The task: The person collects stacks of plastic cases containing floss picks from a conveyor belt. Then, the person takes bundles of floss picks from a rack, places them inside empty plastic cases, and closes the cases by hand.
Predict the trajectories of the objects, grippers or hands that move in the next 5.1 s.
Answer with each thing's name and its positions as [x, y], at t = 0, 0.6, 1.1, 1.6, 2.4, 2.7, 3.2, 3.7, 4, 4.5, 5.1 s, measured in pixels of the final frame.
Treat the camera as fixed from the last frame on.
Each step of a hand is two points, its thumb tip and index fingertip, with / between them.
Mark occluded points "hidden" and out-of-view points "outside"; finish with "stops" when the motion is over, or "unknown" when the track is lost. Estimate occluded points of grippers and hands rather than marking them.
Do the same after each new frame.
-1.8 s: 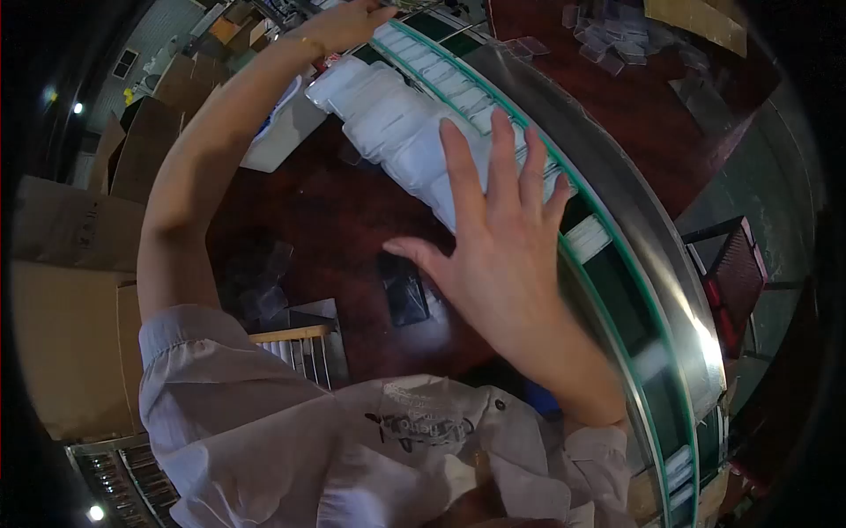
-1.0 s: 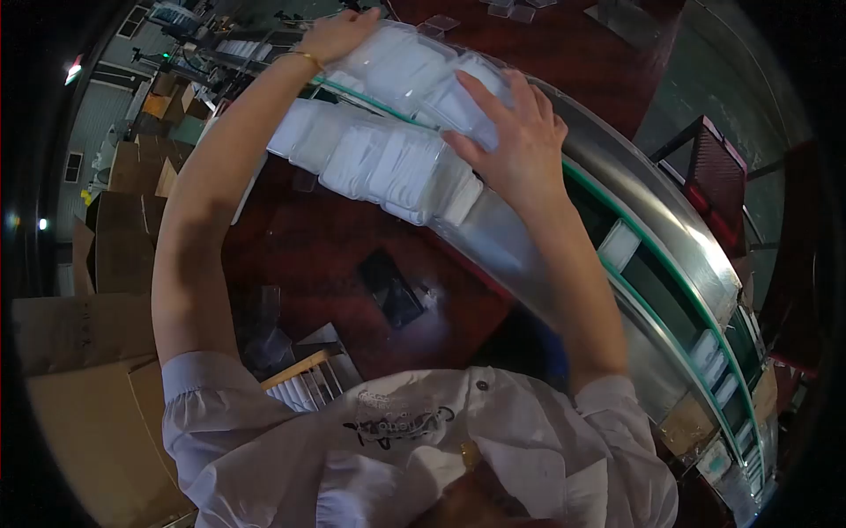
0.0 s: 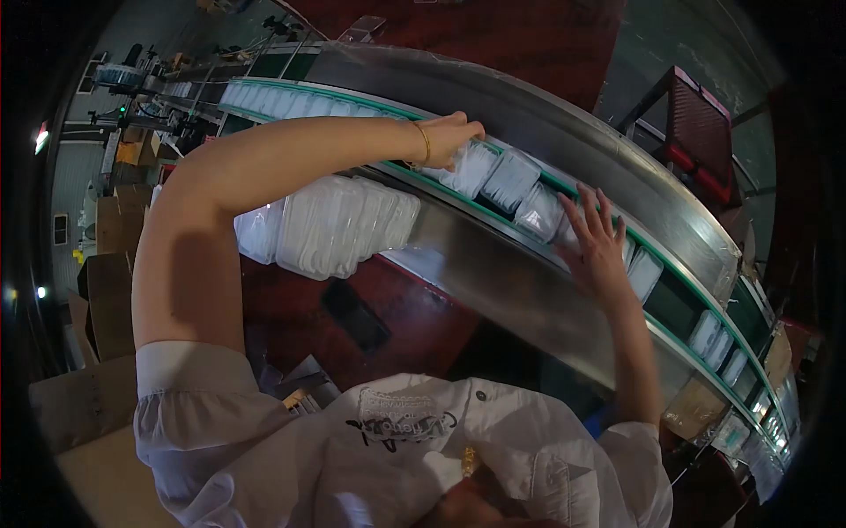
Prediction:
row of filled floss pick cases: [307, 228] [307, 228] [307, 228] [327, 222] [459, 123] [480, 161] [452, 142] [432, 124] hidden hidden hidden
row of filled floss pick cases: hidden hidden hidden hidden [361, 227] [361, 227] [361, 227] [361, 227] [448, 238] [597, 239] [590, 182]
left hand: [446, 168]/[472, 138] [448, 161]/[492, 146] [237, 74]/[248, 48] [225, 247]/[218, 164] [356, 150]/[401, 56] [417, 160]/[440, 102] [400, 124]/[387, 115] [396, 108]/[402, 101] [319, 266]/[350, 167] [465, 246]/[521, 131] [519, 117]/[550, 89]
right hand: [558, 246]/[561, 196] [498, 212]/[499, 197] [532, 234]/[523, 215] [630, 298]/[638, 281] [492, 234]/[490, 185] [500, 216]/[507, 183] [562, 225]/[567, 230] [642, 285]/[654, 267] [537, 375]/[574, 315] [628, 316]/[657, 288] [629, 245]/[642, 215]

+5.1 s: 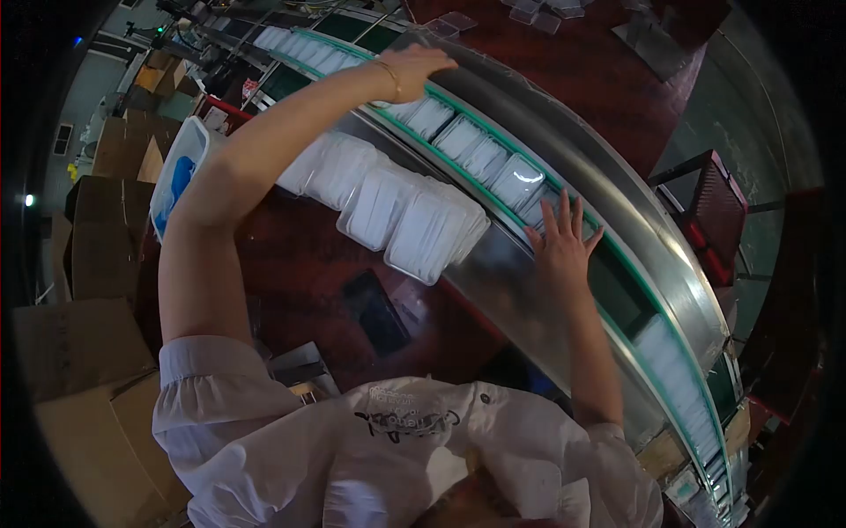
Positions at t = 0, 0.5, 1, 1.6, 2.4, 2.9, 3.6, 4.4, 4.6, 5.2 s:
row of filled floss pick cases: [486, 158] [492, 198] hidden hidden hidden hidden hidden hidden hidden hidden
row of filled floss pick cases: [377, 205] [357, 172] [441, 160] [619, 335] [562, 276] hidden hidden hidden hidden hidden
single filled floss pick case: hidden hidden hidden hidden [606, 334] [648, 384] [626, 355] [622, 370] [641, 397] hidden
row of filled floss pick cases: hidden hidden hidden [368, 203] [368, 203] [399, 229] [573, 408] [627, 481] [635, 491] [675, 470]
left hand: [409, 87]/[446, 67] [275, 196]/[306, 112] [344, 179]/[396, 89] [601, 347]/[614, 306] [309, 195]/[299, 178] [309, 196]/[324, 187] [431, 335]/[441, 301] [552, 458]/[603, 413] [566, 472]/[620, 432] [630, 465]/[671, 421]
right hand: [529, 230]/[546, 199] [371, 257]/[380, 184] [481, 275]/[501, 214] [647, 396]/[666, 368] [593, 325]/[603, 311] [642, 386]/[653, 377] [621, 364]/[619, 355] [614, 365]/[609, 344] [662, 397]/[668, 365] [660, 475]/[685, 461]

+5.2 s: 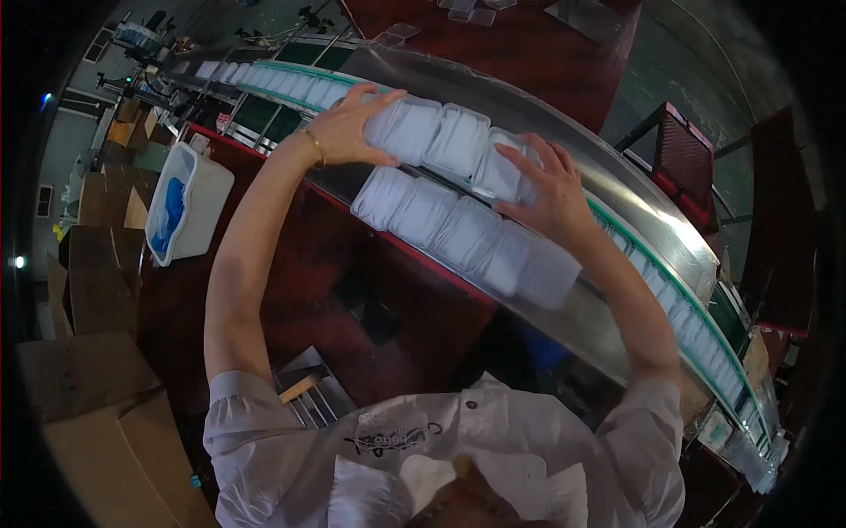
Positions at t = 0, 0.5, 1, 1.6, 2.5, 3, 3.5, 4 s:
row of filled floss pick cases: [452, 143] [472, 164] hidden hidden hidden hidden hidden hidden
row of filled floss pick cases: [456, 231] [456, 231] [456, 231] [484, 272] [593, 267] [582, 260] [583, 254] hidden
row of filled floss pick cases: hidden hidden hidden hidden [478, 263] [478, 263] [478, 263] [550, 302]
left hand: [386, 167]/[399, 96] [434, 158]/[438, 133] [404, 146]/[412, 139] [386, 278]/[419, 204] [560, 259]/[569, 235] [540, 239]/[547, 229] [376, 194]/[398, 204] [494, 296]/[500, 228]
right hand: [503, 209]/[499, 150] [502, 213]/[495, 180] [551, 242]/[550, 229] [623, 322]/[643, 298] [619, 310]/[634, 282] [608, 299]/[606, 289] [676, 340]/[675, 339] [620, 377]/[653, 335]

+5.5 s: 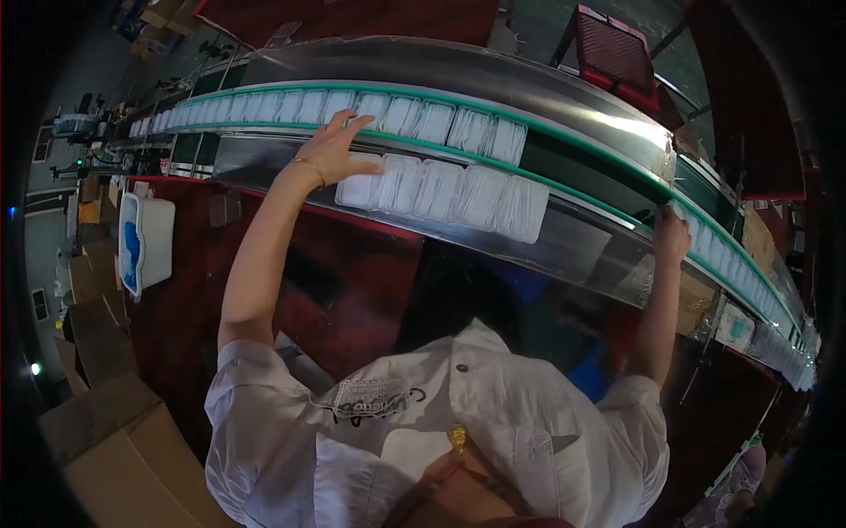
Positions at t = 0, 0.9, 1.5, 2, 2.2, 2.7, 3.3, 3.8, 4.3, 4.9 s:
row of filled floss pick cases: [440, 193] [621, 191] [613, 190] hidden hidden hidden hidden hidden hidden hidden
row of filled floss pick cases: hidden [572, 239] [601, 248] [692, 243] [695, 241] [710, 258] hidden hidden hidden hidden
row of filled floss pick cases: hidden hidden hidden [551, 235] [551, 235] [551, 235] [588, 250] [673, 224] hidden hidden
clear hinged plastic case: hidden hidden hidden hidden hidden hidden hidden hidden [650, 511] [613, 527]
left hand: [368, 170]/[363, 124] [588, 186]/[587, 154] [544, 268]/[563, 208] [679, 270]/[683, 233] [686, 250]/[688, 223] [681, 276]/[689, 256] [678, 284]/[668, 276] [734, 282]/[735, 267] [739, 349]/[746, 341] [588, 526]/outside
right hand: [653, 213]/[657, 213] [667, 213]/[671, 197] [694, 264]/[707, 244] [706, 272]/[717, 247] [721, 259]/[729, 242] [740, 291]/[747, 285] [706, 319]/[719, 302] [746, 291]/[753, 282] [762, 321]/[767, 307] [664, 498]/[664, 487]

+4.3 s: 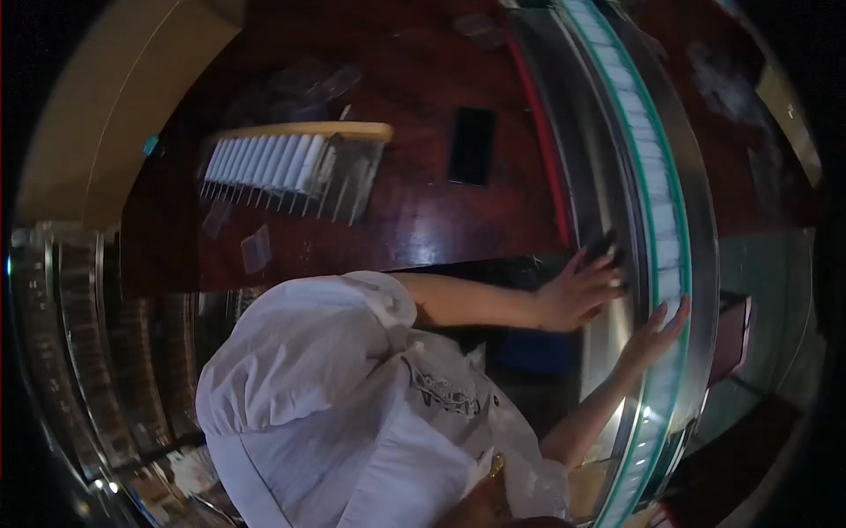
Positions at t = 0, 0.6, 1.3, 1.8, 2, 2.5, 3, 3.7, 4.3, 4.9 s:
clear hinged plastic case: [256, 248] [233, 243] [221, 252] [227, 248] [234, 248] [244, 250] [225, 253] [225, 292] [410, 263] hidden
clear hinged plastic case: [217, 219] [217, 219] [217, 219] [217, 219] [217, 219] [217, 219] [217, 219] [217, 219] [217, 219] [233, 206]
bundle of white floss picks: hidden [301, 150] [274, 188] [265, 261] [275, 265] [280, 264] [262, 277] [254, 293] [414, 263] hidden
bundle of white floss picks: hidden [280, 128] [280, 128] [280, 128] [306, 119] [272, 171] [246, 270] [234, 292] [383, 262] hidden
left hand: [594, 314]/[616, 294] [238, 246]/[236, 221] [236, 250]/[254, 246] [243, 247]/[258, 238] [246, 250]/[261, 237] [250, 248]/[271, 234] [242, 251]/[263, 237] [250, 305]/[238, 281] [242, 232]/[231, 216] [233, 216]/[230, 194]
right hand: [663, 305]/[684, 296] [293, 180]/[321, 152] [261, 206]/[284, 173] [292, 201]/[326, 161] [303, 150]/[338, 114] [263, 196]/[294, 160] [275, 291]/[249, 248] [264, 284]/[280, 270] [421, 247]/[434, 226] [348, 173]/[385, 138]

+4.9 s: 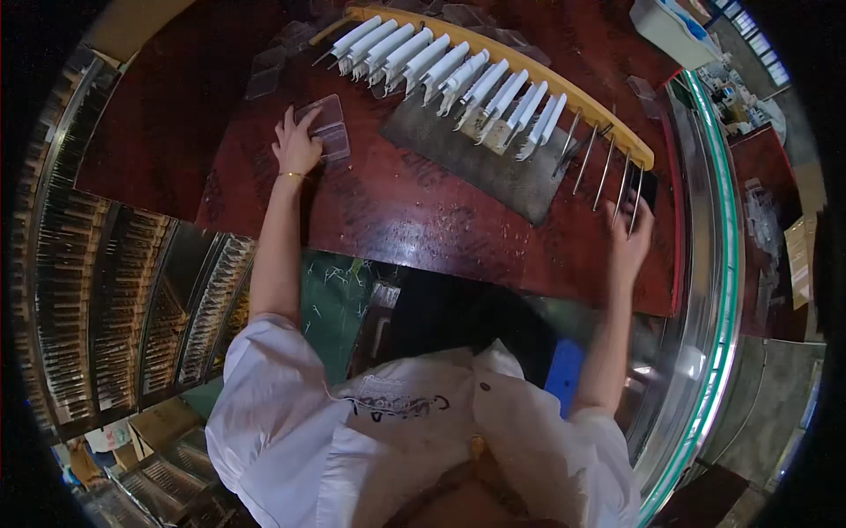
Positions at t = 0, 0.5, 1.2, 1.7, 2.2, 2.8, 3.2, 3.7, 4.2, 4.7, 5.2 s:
clear hinged plastic case: [325, 132] [353, 179] [439, 204] [428, 203] [436, 214] [472, 245] [493, 251] [691, 372] [701, 354] hidden hidden
clear hinged plastic case: hidden hidden hidden hidden hidden hidden hidden hidden [386, 123] [348, 154] [416, 179]
bundle of white floss picks: [543, 133] [540, 138] [490, 210] [441, 228] [443, 239] [472, 248] [493, 252] [691, 372] [701, 354] hidden hidden
bundle of white floss picks: [558, 107] [558, 107] [558, 107] [549, 110] [447, 237] [474, 246] [493, 252] [690, 372] [701, 354] hidden hidden
bundle of white floss picks: hidden hidden hidden hidden hidden [519, 120] [519, 120] [519, 120] [519, 120] [501, 122] [459, 183]
left hand: [316, 145]/[316, 114] [334, 180]/[343, 167] [415, 201]/[432, 186] [405, 199]/[421, 185] [418, 208]/[436, 190] [477, 267]/[470, 232] [476, 265]/[483, 239] [343, 92]/[344, 76] [375, 138]/[359, 133] [322, 159]/[316, 134] [392, 180]/[401, 165]
right hand: [609, 206]/[630, 193] [518, 144]/[539, 129] [490, 229]/[499, 190] [544, 119]/[550, 101] [461, 263]/[448, 216] [488, 248]/[494, 209] [512, 244]/[504, 231] [690, 388]/[693, 385] [642, 248]/[656, 241] [486, 129]/[507, 111] [449, 202]/[458, 164]

